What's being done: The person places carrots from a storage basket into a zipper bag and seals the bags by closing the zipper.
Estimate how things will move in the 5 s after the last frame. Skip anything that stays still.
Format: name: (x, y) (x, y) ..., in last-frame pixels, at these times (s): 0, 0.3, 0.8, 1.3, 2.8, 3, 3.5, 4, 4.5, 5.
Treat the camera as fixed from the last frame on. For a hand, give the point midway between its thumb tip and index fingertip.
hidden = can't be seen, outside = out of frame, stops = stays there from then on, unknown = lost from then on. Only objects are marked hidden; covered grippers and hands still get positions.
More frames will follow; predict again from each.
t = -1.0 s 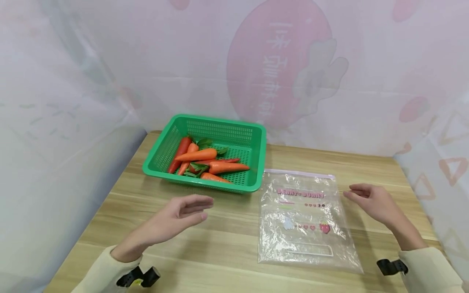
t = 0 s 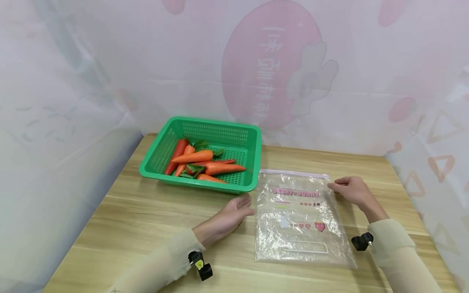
clear zipper bag with pink print: (298, 216) (299, 216) (304, 222) (310, 225) (316, 178) (317, 178) (318, 186) (321, 198) (312, 213) (295, 212)
left hand: (245, 201) (248, 198) (258, 200) (262, 203) (258, 165) (258, 161) (263, 156) (256, 178) (245, 200) (240, 212)
right hand: (325, 183) (324, 184) (327, 184) (336, 185) (375, 163) (376, 165) (382, 182) (387, 213) (370, 240) (340, 254)

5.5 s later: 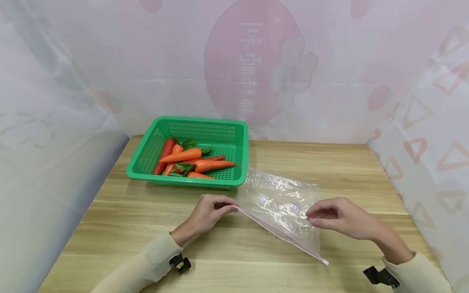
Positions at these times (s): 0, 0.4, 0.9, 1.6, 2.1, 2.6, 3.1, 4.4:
left hand: (231, 207) (232, 207) (234, 207) (245, 231) (254, 229) (238, 232) (230, 221) (239, 213)
right hand: (302, 221) (273, 231) (275, 231) (267, 223) (265, 219) (281, 214) (297, 209) (283, 203)

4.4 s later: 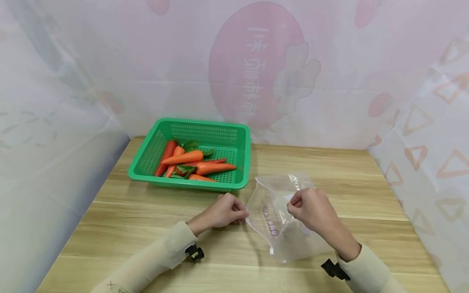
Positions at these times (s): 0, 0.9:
clear zipper bag with pink print: (287, 218) (299, 218)
left hand: (240, 216) (210, 174)

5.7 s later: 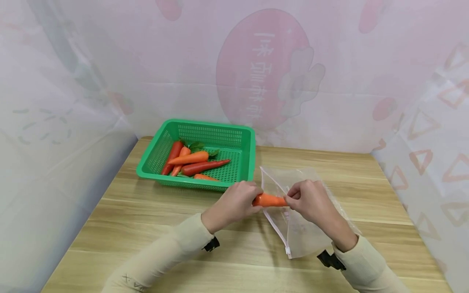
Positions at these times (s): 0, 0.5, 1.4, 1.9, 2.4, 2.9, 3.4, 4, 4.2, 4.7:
orange carrot with green leaves: (275, 201) (277, 207) (276, 211) stops
orange carrot with green stalks: (206, 177) (206, 177) (206, 177) (206, 177) (206, 177) (206, 177) (206, 177) (208, 178) (208, 178) (214, 170)
left hand: (256, 204) (260, 211) (258, 217) (240, 198) (209, 178) (196, 173) (193, 177) (191, 179) (194, 178) (196, 172)

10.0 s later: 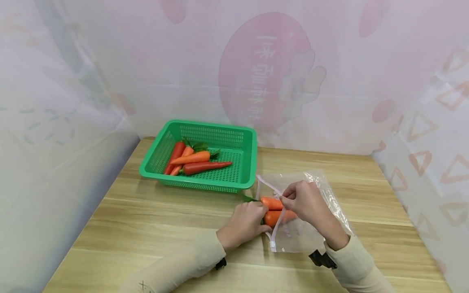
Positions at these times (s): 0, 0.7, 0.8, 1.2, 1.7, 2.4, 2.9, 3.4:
left hand: (262, 223) (247, 207) (243, 202) (222, 179) (193, 163) (173, 166) stops

